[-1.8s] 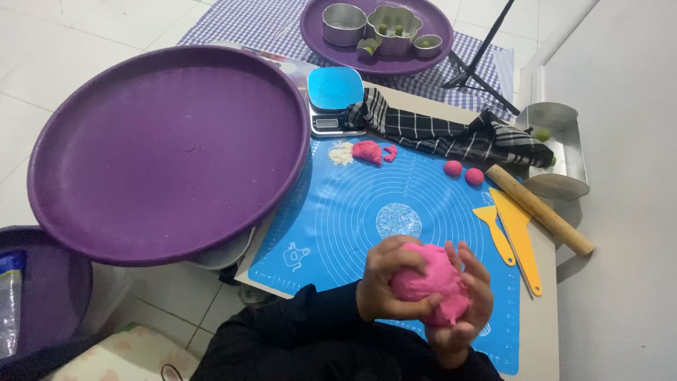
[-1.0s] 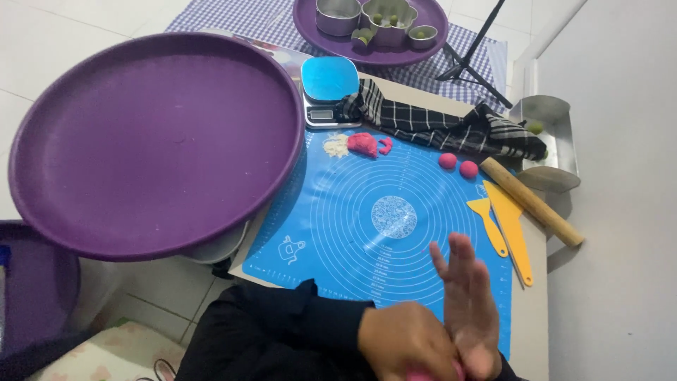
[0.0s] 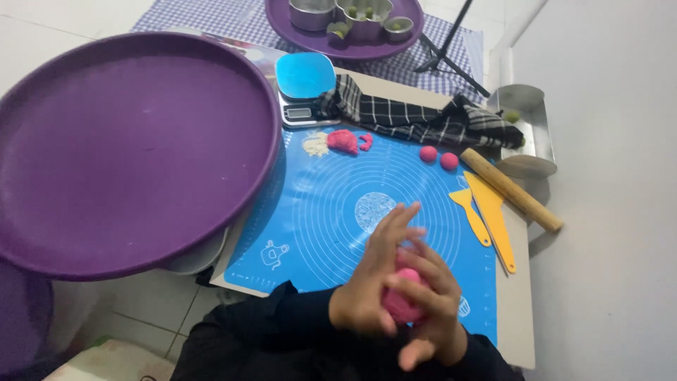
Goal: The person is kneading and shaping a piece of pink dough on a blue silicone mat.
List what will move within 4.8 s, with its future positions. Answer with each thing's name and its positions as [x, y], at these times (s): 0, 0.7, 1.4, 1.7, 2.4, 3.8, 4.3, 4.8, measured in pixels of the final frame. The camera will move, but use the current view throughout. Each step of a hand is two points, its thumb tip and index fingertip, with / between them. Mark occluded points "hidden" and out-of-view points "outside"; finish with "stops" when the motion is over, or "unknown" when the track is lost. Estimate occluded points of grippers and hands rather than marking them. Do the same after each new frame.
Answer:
large pink dough lump: [405, 293] [413, 255] [393, 251] [407, 252] [436, 253] [418, 215] [417, 249] [421, 230]
left hand: [391, 332]/[423, 232] [440, 285]/[441, 232] [419, 227]/[434, 216] [410, 245]/[427, 230] [388, 216]/[388, 205] [435, 236]/[415, 191] [434, 271]/[412, 251] [446, 283]/[441, 237]
right hand: [407, 370]/[391, 281] [400, 241]/[406, 238] [397, 238]/[404, 244] [394, 238]/[400, 246] [462, 244]/[461, 258] [467, 199]/[445, 197] [440, 239]/[427, 240] [451, 230]/[438, 241]

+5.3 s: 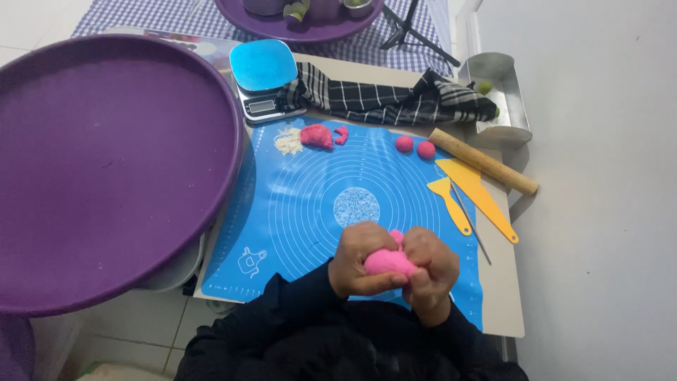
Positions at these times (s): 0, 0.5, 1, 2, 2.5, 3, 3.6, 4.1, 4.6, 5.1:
large pink dough lump: [391, 261] [391, 291] [384, 273] [411, 291] [406, 267] [398, 289] [387, 288] [386, 309] [391, 218] [393, 233]
left hand: [405, 282]/[399, 262] [377, 319]/[416, 269] [338, 242]/[357, 193] [390, 293]/[389, 281] [397, 288]/[383, 278] [397, 286]/[391, 283] [368, 301]/[326, 195] [382, 296]/[389, 238] [421, 243]/[397, 197] [398, 229]/[393, 239]
right hand: [415, 269]/[409, 275] [415, 347]/[388, 241] [382, 295]/[378, 284] [461, 270]/[447, 289] [466, 268]/[441, 241] [419, 262]/[418, 275] [394, 307]/[369, 269] [384, 308]/[381, 295] [414, 204]/[392, 210] [407, 216]/[395, 236]

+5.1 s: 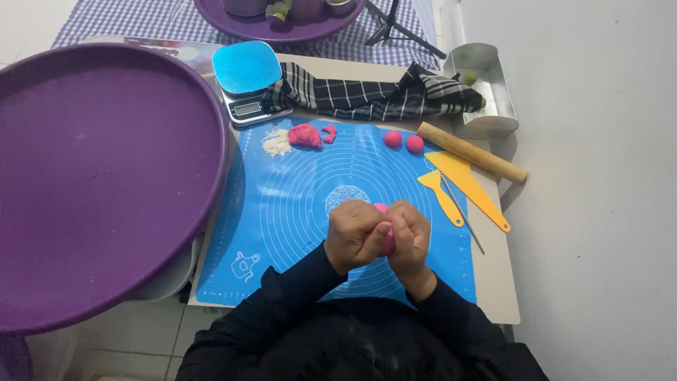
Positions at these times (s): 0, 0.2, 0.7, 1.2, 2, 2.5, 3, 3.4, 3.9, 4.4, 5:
large pink dough lump: [384, 230] [387, 233] [399, 265] [405, 287] [387, 269] [397, 262] [397, 287] [401, 262] [395, 265] [401, 279] [404, 288]
left hand: [388, 225]/[384, 235] [387, 237]/[383, 245] [417, 313]/[396, 283] [417, 342]/[392, 277] [384, 253]/[379, 248] [392, 274]/[378, 259] [375, 284]/[381, 284] [349, 281]/[372, 225] [415, 294]/[392, 243] [409, 287]/[398, 283] [411, 318]/[396, 297]
right hand: [396, 212]/[386, 232] [397, 248]/[381, 234] [420, 284]/[386, 244] [420, 304]/[411, 284] [393, 291]/[407, 283] [435, 294]/[411, 233] [429, 268]/[411, 272] [437, 253]/[420, 253] [432, 262]/[413, 264] [419, 262]/[412, 267] [433, 318]/[386, 222]

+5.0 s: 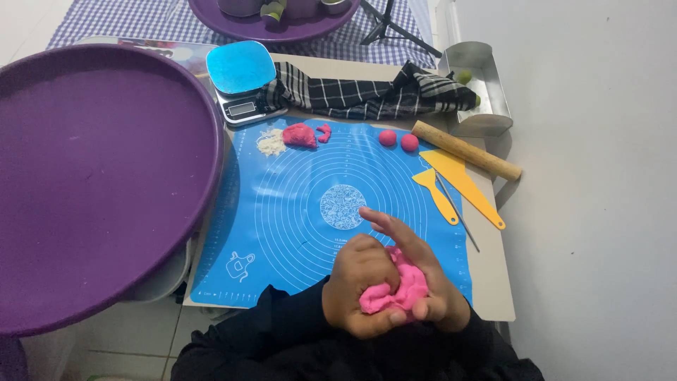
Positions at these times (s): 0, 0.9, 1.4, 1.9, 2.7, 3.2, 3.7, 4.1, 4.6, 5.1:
large pink dough lump: [396, 286] [386, 283] [400, 289] [394, 284] [374, 197] stops
small yellow spatula: [436, 194] [436, 194] [436, 194] [436, 194] [436, 194] [436, 194] [436, 194] [428, 200] [427, 198] [451, 211]
left hand: [402, 316]/[389, 295] [375, 280]/[377, 216] [402, 341]/[404, 208] [413, 313]/[410, 272] [394, 220]/[367, 183] [376, 192]/[367, 183] [368, 182]/[358, 183] [374, 195]/[362, 174] [363, 220]/[357, 179] [375, 210]/[358, 192]
right hand: [424, 315]/[378, 220] [392, 283]/[373, 273] [437, 303]/[405, 273] [432, 285]/[400, 231] [430, 211]/[446, 198] [440, 214]/[449, 205] [443, 212]/[449, 204] [439, 211]/[448, 202] [439, 209]/[450, 202] [456, 191]/[471, 201]

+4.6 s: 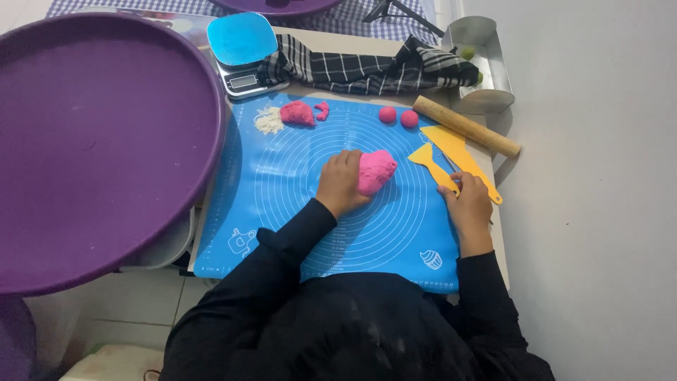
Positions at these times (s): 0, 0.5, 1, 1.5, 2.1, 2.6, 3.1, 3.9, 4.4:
small yellow spatula: [433, 167] [456, 172] [386, 171] [382, 172] [381, 160] [377, 172] [385, 169] [398, 163] [380, 190]
left hand: [366, 197]/[361, 155] [379, 187]/[361, 169] [379, 188]/[367, 166] [377, 186]/[366, 168] [377, 188]/[367, 170] [374, 191]/[366, 171] [374, 208]/[364, 155] [369, 202]/[363, 165] [380, 200]/[365, 169]
right hand: [441, 186]/[452, 179] [459, 165]/[474, 176] [427, 145]/[401, 162] [421, 137]/[405, 159] [403, 137]/[390, 160] [391, 152]/[380, 175] [406, 147]/[393, 168] [457, 140]/[432, 157] [395, 163]/[393, 180]

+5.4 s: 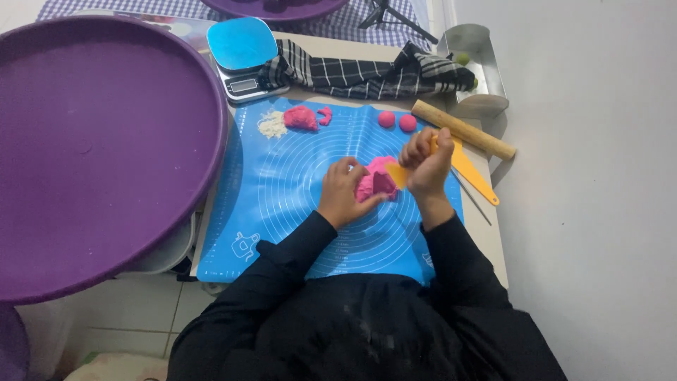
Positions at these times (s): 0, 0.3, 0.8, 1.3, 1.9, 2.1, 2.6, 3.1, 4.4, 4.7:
large pink dough lump: [376, 181] [366, 189] [365, 191] [363, 190] [348, 181] [342, 179] [293, 157] [309, 160] [317, 171] [361, 202]
small yellow spatula: [408, 166] [377, 169] [373, 170] [370, 172] [385, 167] [385, 169] [387, 171] [386, 171] [456, 182] [442, 175]
left hand: [384, 198]/[366, 176] [377, 195]/[367, 180] [374, 197]/[365, 178] [379, 202]/[366, 178] [351, 173]/[346, 165] [343, 168]/[340, 159] [262, 138]/[287, 145] [294, 140]/[302, 135] [300, 143]/[306, 148] [355, 183]/[362, 190]
right hand: [447, 128]/[427, 154] [400, 136]/[387, 159] [384, 142]/[376, 166] [392, 132]/[384, 156] [421, 127]/[408, 148] [419, 127]/[407, 149] [421, 127]/[407, 149] [421, 128]/[407, 149] [403, 157]/[412, 149] [375, 217]/[366, 160]

